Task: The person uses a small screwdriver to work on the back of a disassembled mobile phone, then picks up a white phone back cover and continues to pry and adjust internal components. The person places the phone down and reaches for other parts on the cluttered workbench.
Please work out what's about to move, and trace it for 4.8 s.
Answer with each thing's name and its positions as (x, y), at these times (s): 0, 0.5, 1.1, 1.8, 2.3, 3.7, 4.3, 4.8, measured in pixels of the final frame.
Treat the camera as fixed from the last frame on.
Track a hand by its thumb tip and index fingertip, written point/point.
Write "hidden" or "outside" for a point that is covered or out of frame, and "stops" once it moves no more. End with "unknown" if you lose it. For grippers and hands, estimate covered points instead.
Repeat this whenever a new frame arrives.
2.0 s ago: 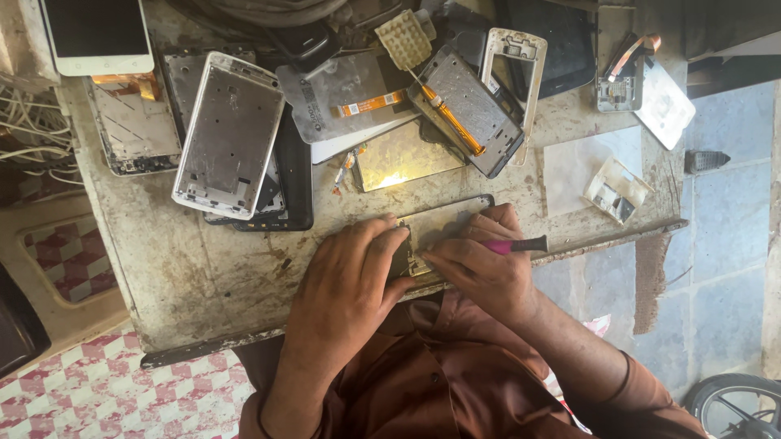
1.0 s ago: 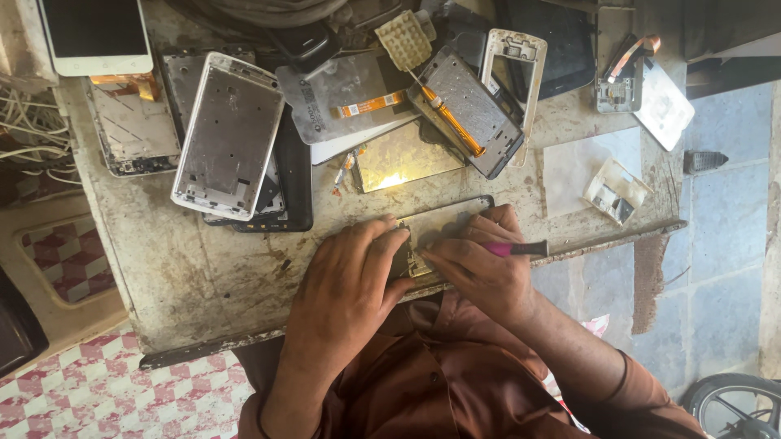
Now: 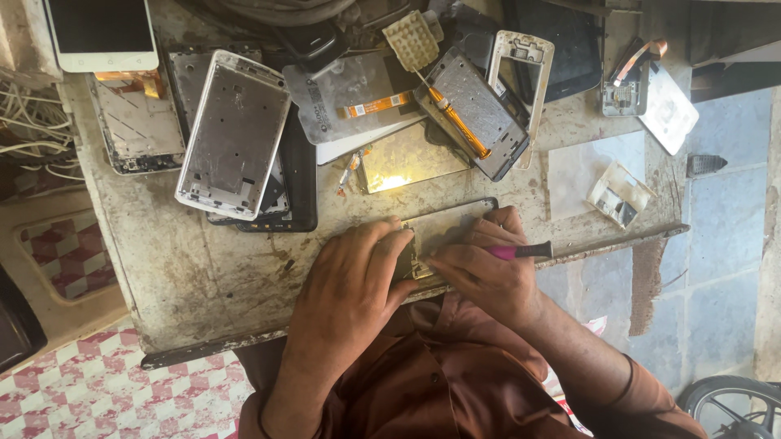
pink and black screwdriver: (500, 252) (502, 253) (499, 253) (499, 272) stops

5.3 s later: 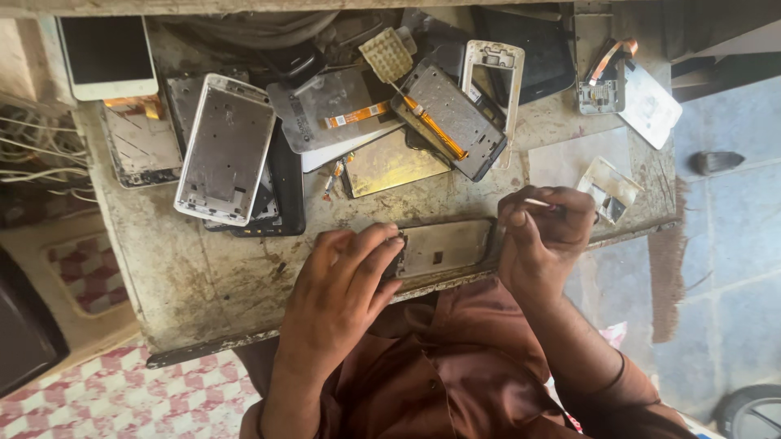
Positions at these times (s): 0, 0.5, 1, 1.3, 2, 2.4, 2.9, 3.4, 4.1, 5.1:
phone chassis with worn silver metal plate: (434, 249) (416, 257) (410, 257) (438, 237) (516, 224) (542, 255) (526, 215) (512, 205) (509, 197) (518, 209)
pink and black screwdriver: (559, 209) (533, 245) (516, 265) (554, 253) (634, 262) (635, 291) (580, 235) (552, 219) (554, 211) (598, 233)
left hand: (397, 286)/(393, 240) (372, 270)/(363, 260) (353, 272)/(356, 270) (355, 275)/(325, 253) (117, 404)/(103, 383) (206, 370)/(214, 361) (224, 332)/(236, 325) (219, 314)/(227, 305) (205, 319)/(147, 316) (237, 277)/(216, 268)
right hand: (515, 215)/(548, 200) (454, 247)/(474, 248) (446, 270)/(466, 272) (480, 238)/(497, 251) (579, 239)/(595, 245) (603, 263)/(607, 268) (562, 218)/(565, 216) (542, 215)/(540, 212) (543, 201)/(546, 195) (577, 212)/(585, 206)

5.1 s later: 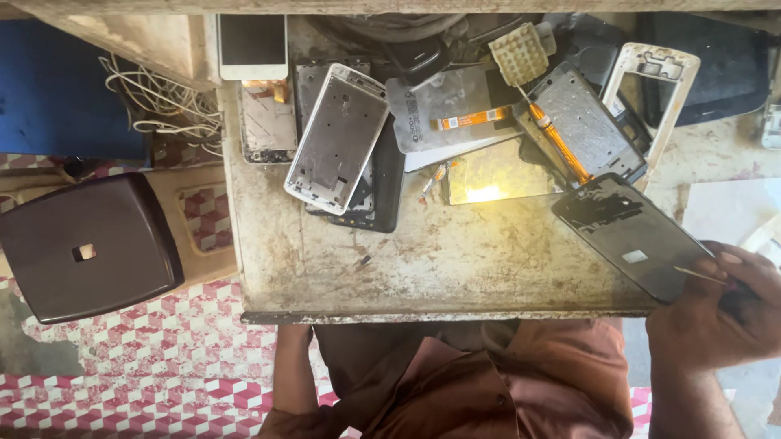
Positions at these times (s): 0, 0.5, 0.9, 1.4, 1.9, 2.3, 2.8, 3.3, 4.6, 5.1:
phone chassis with worn silver metal plate: (632, 238) (624, 235) (618, 232) (611, 229) (584, 225) (527, 265) (422, 256) (426, 251) (433, 246) (435, 246)
pink and black screwdriver: (740, 288) (749, 287) (757, 286) (767, 285) (739, 266) (641, 245) (577, 251) (616, 244) (580, 213) (589, 216)
left hand: (321, 245)/(305, 233) (309, 266)/(299, 260) (307, 258)/(302, 255) (285, 236)/(287, 238) (177, 308)/(159, 304) (386, 337)/(385, 224) (333, 273)/(396, 213) (350, 230)/(394, 197) (363, 217)/(404, 190) (365, 217)/(406, 189)

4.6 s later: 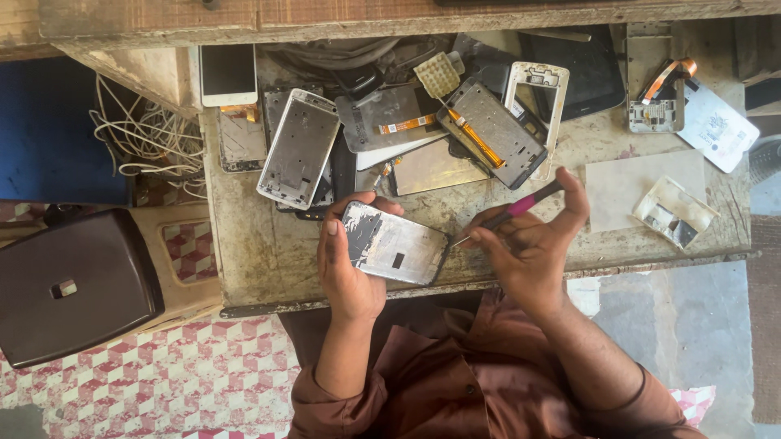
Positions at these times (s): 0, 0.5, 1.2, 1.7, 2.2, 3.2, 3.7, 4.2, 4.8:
phone chassis with worn silver metal plate: (394, 245) (396, 244) (398, 242) (400, 242) (403, 240) (402, 237) (403, 237) (401, 241) (341, 306)
pink and black screwdriver: (517, 207) (524, 209) (507, 208) (508, 212) (509, 213) (512, 212) (512, 213) (519, 223) (466, 249)
left hand: (330, 222)/(365, 198) (331, 222)/(367, 197) (331, 222)/(360, 205) (335, 219)/(362, 208) (341, 223)/(368, 216) (359, 220)/(366, 212) (367, 223)/(372, 214) (367, 228)/(362, 216) (286, 232)/(341, 252)
right hand: (481, 229)/(559, 172) (491, 225)/(572, 172) (485, 223)/(540, 167) (489, 223)/(541, 166) (492, 226)/(543, 167) (495, 224)/(546, 168) (495, 226)/(546, 168) (505, 233)/(556, 173) (452, 260)/(506, 222)

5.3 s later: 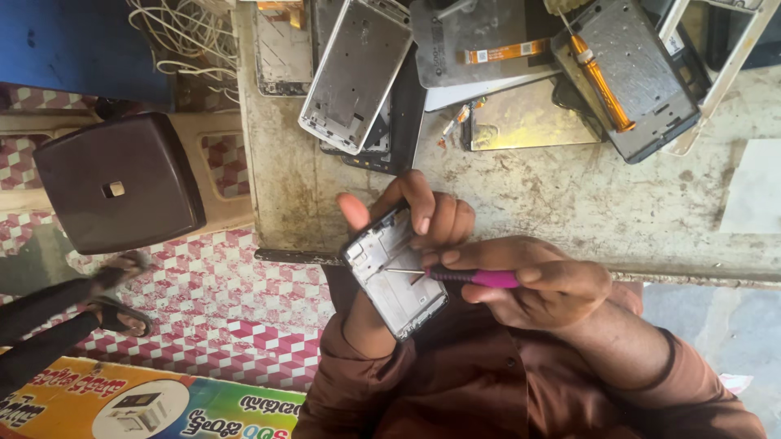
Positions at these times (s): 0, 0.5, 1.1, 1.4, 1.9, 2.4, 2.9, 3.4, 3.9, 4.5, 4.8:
phone chassis with worn silver metal plate: (395, 272) (409, 277) (416, 276) (415, 275) (417, 273) (417, 274) (429, 272) (474, 243) (510, 215) (510, 188) (506, 190)
pink and black screwdriver: (492, 279) (514, 268) (522, 257) (522, 253) (521, 251) (519, 255) (530, 241) (632, 155) (700, 190) (622, 210) (641, 201)
left hand: (336, 201)/(415, 233) (355, 225)/(439, 246) (367, 236)/(451, 247) (366, 237)/(451, 246) (369, 233)/(452, 244) (371, 230)/(450, 242) (390, 233)/(443, 229) (441, 182)/(452, 188) (462, 177)/(455, 173) (471, 181)/(444, 185) (467, 182)/(439, 187)
right hand: (477, 291)/(491, 272) (492, 276)/(548, 238) (513, 261)/(570, 219) (512, 259)/(566, 214) (511, 255)/(566, 211) (502, 255)/(556, 222) (520, 242)/(573, 199) (667, 147)/(708, 108) (692, 193)/(775, 149) (610, 212)/(649, 192) (625, 194)/(664, 146)

